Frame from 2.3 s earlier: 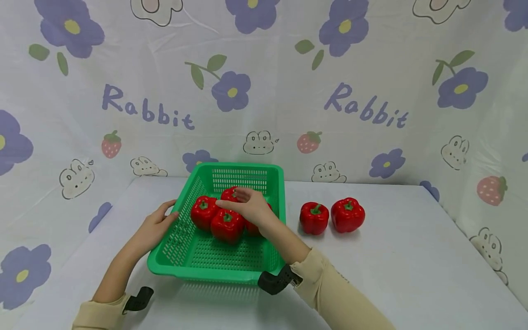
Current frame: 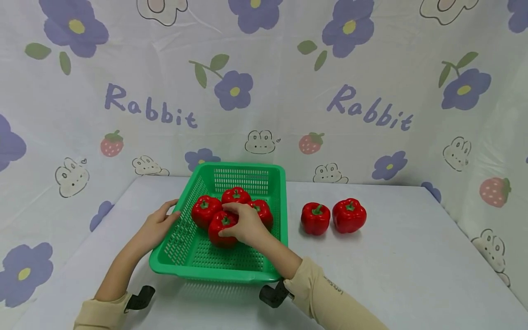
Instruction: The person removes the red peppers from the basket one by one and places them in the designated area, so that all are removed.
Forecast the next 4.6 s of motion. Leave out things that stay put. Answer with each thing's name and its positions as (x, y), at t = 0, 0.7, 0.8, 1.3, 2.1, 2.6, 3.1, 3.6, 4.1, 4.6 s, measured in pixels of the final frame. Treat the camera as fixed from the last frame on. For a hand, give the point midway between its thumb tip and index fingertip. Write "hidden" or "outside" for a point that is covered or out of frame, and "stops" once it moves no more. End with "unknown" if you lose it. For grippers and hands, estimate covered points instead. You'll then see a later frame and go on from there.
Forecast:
red bell pepper: (224, 229) (225, 225) (227, 224) (234, 215) (264, 195) (292, 188) (323, 182) (353, 180) (375, 186) (389, 201)
right hand: (229, 214) (232, 208) (233, 207) (241, 199) (273, 185) (301, 177) (332, 171) (361, 171) (382, 175) (394, 190)

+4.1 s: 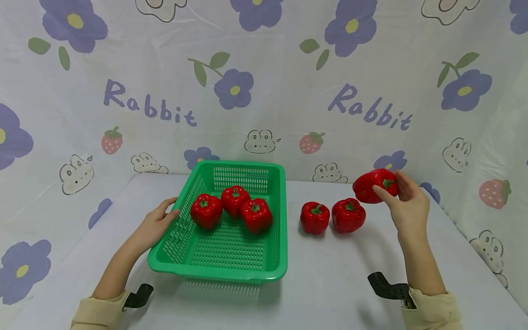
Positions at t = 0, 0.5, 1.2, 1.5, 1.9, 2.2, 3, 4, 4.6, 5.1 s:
red bell pepper: (375, 186) (388, 202) (385, 220) (384, 220) (382, 219) stops
right hand: (382, 176) (393, 190) (387, 206) (386, 206) (383, 206) (382, 207) (382, 208) (387, 201) (381, 192) (366, 184)

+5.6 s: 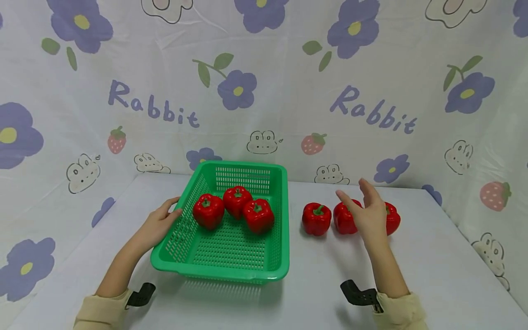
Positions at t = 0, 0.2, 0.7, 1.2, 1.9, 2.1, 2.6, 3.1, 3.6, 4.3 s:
right hand: (348, 182) (342, 183) (322, 184) (305, 184) (278, 188) (272, 189) (263, 192) (263, 194) (260, 200) (260, 203)

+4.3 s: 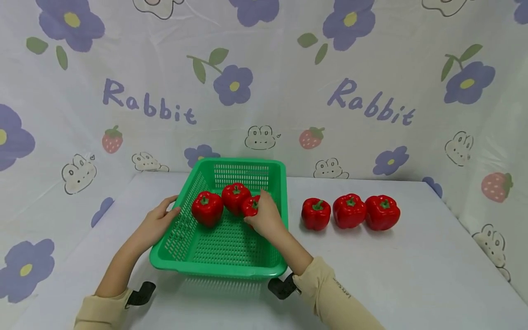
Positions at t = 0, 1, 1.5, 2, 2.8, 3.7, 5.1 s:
red bell pepper: (254, 211) (250, 211) (255, 209) (265, 203) (303, 203) (319, 231) (314, 241)
right hand: (259, 200) (256, 199) (261, 197) (272, 192) (309, 192) (322, 216) (322, 225)

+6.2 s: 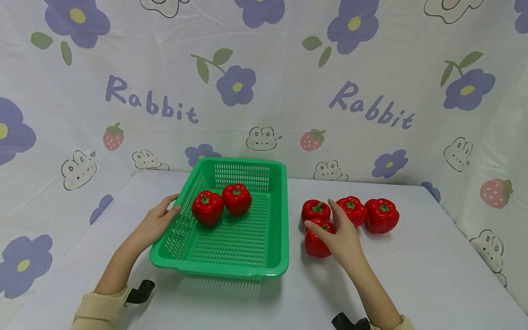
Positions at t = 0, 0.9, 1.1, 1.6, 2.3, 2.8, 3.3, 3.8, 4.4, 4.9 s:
right hand: (319, 207) (287, 181) (280, 175) (271, 165) (258, 163) (250, 171) (248, 178) (246, 184) (244, 190) (244, 191)

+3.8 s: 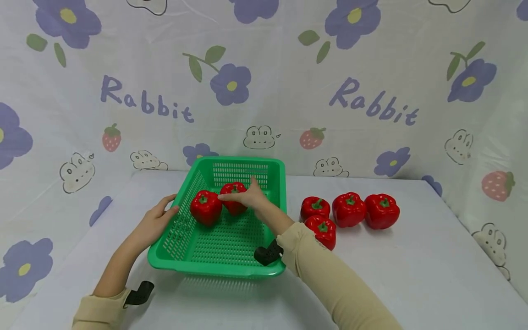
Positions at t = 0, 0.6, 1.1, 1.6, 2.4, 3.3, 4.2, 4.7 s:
red bell pepper: (234, 198) (233, 197) (234, 196) (237, 193) (235, 178) (250, 171) (303, 186) (337, 201)
right hand: (245, 183) (243, 189) (243, 190) (241, 188) (240, 175) (254, 169) (304, 183) (335, 194)

